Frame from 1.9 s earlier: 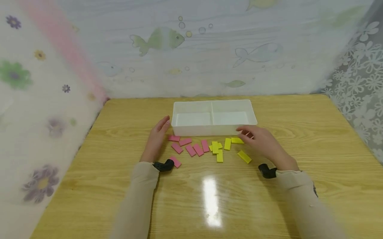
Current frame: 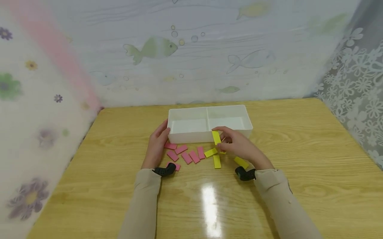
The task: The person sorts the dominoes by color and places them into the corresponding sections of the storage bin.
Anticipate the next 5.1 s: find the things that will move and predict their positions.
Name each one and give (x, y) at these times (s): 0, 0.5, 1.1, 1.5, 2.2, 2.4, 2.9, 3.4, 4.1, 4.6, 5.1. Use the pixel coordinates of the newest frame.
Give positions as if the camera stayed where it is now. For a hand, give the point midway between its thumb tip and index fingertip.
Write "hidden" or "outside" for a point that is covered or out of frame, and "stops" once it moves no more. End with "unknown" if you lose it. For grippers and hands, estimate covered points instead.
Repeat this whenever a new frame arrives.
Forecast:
yellow domino: (217, 138) (220, 134) (231, 124) (236, 123) (227, 124) stops
right hand: (212, 139) (218, 131) (226, 127) (231, 125) (233, 124) (232, 124) (233, 124) (232, 124) (230, 136) (235, 138) (236, 141)

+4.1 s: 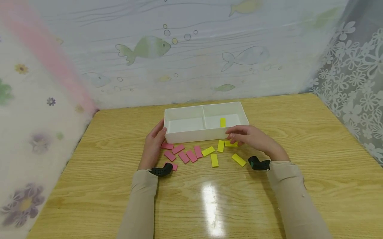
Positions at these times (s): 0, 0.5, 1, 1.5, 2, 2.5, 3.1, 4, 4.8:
yellow domino: (231, 144) (231, 144) (231, 144) (230, 145) (229, 148) (228, 146) (230, 139) (238, 120) (242, 118)
right hand: (227, 134) (231, 135) (232, 139) (230, 148) (231, 149) (230, 149) (230, 140) (236, 121) (238, 121)

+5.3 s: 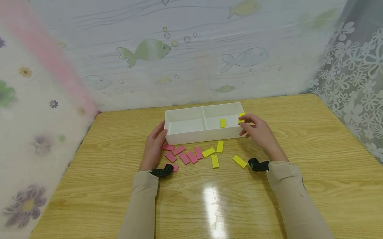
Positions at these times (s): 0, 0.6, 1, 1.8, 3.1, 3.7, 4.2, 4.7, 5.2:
yellow domino: (242, 119) (234, 118) stops
right hand: (238, 121) (237, 119) (237, 119) (239, 118) (224, 141) (221, 145) (220, 146) (218, 147) (216, 148)

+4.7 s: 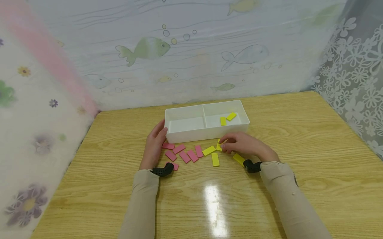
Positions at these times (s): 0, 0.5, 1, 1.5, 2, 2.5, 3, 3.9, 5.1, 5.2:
yellow domino: (220, 145) (220, 145) (221, 144) (222, 144) (225, 145) (221, 145) (222, 140) (227, 121) (210, 126) (210, 126)
right hand: (219, 146) (217, 147) (217, 146) (218, 148) (219, 150) (223, 147) (221, 143) (230, 119) stops

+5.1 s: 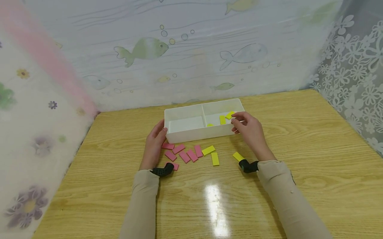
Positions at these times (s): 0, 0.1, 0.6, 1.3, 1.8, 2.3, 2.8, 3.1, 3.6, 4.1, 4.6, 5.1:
right hand: (230, 118) (230, 118) (231, 118) (230, 124) (229, 126) (228, 130) (228, 136) stops

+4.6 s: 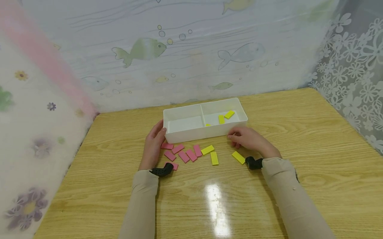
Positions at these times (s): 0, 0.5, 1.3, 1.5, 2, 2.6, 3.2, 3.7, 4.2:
yellow domino: (239, 157) (239, 157) (239, 157) (239, 157) (237, 161) (238, 164) (238, 165) (236, 168) (235, 168)
right hand: (226, 138) (227, 137) (229, 143) (228, 146) (227, 153) (227, 156) (224, 152) (228, 160) (229, 161)

